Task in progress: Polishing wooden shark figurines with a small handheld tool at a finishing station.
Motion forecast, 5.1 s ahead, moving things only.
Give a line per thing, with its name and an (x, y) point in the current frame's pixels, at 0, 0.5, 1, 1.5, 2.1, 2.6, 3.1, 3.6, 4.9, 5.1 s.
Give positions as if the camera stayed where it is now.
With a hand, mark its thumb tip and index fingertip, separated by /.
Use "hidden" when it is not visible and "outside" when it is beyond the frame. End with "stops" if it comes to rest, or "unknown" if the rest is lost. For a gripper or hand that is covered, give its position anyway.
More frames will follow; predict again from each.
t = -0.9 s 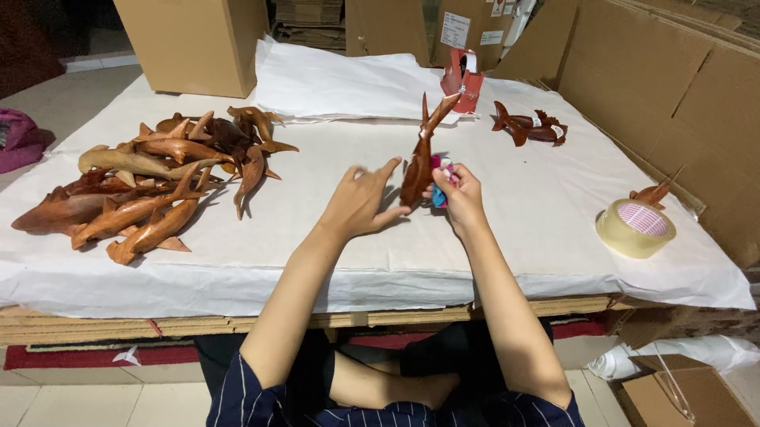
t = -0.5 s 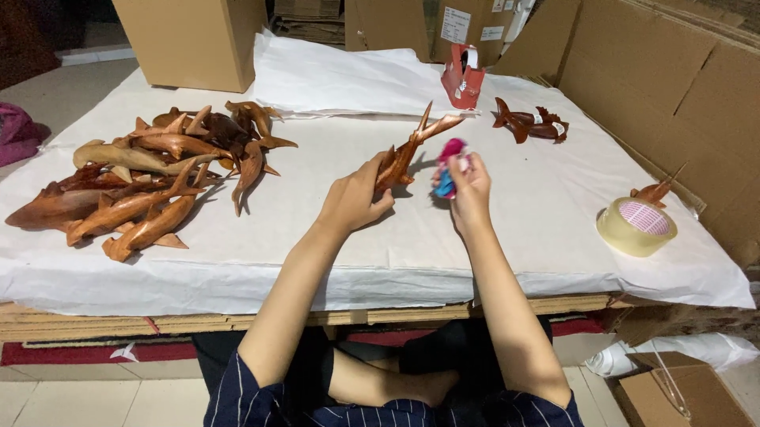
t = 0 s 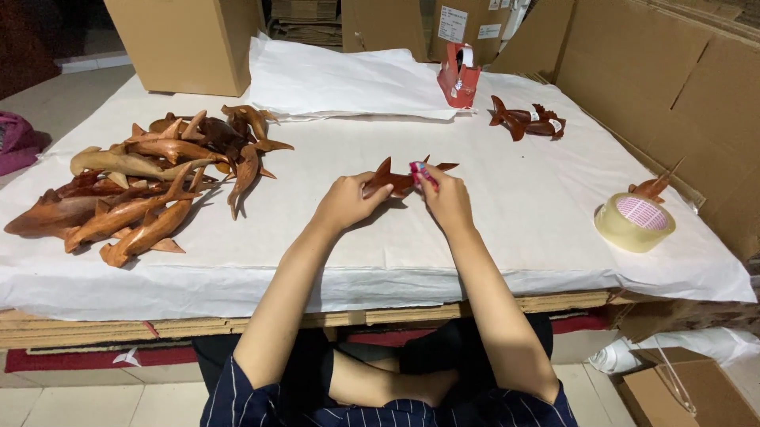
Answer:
glossy brown wooden shark figurine: (398, 183) (394, 183) (391, 172) (407, 171) (399, 172) (403, 176) (403, 177) (405, 182) (191, 122) (203, 122)
small pink, blue and white polishing cloth: (422, 174) (424, 171) (449, 165) (432, 167) (424, 151) (476, 153) (461, 154) (469, 165) (487, 163) (485, 164)
left hand: (391, 189)/(383, 184) (378, 179)/(376, 196) (384, 186)/(373, 170) (402, 194)/(393, 159) (396, 190)/(385, 163) (398, 195)/(391, 166) (401, 193)/(392, 164) (399, 204)/(385, 172) (152, 100)/(124, 107) (168, 104)/(141, 112)
right hand: (417, 178)/(417, 165) (425, 178)/(425, 161) (460, 158)/(449, 154) (485, 148)/(431, 159) (426, 165)/(423, 147) (477, 149)/(476, 145) (452, 153)/(456, 156) (455, 154)/(459, 163) (483, 151)/(482, 162) (479, 152)/(477, 160)

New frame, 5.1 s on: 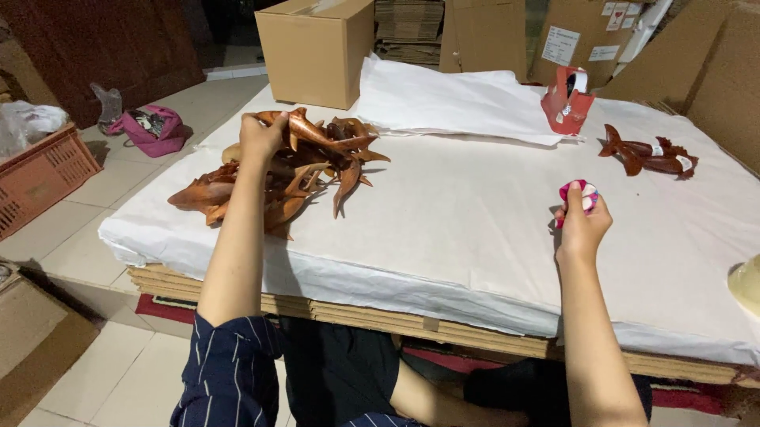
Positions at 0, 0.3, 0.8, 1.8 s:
glossy brown wooden shark figurine: (309, 130) (314, 135) (328, 141) (296, 101)
small pink, blue and white polishing cloth: (578, 197) (569, 196) (559, 194) (633, 152)
left hand: (285, 114)/(263, 119) (281, 114)/(261, 110) (297, 120)/(290, 118) (438, 171)/(429, 156)
right hand: (573, 184)/(569, 192) (563, 185)/(561, 194) (549, 184)/(550, 191) (620, 143)/(653, 142)

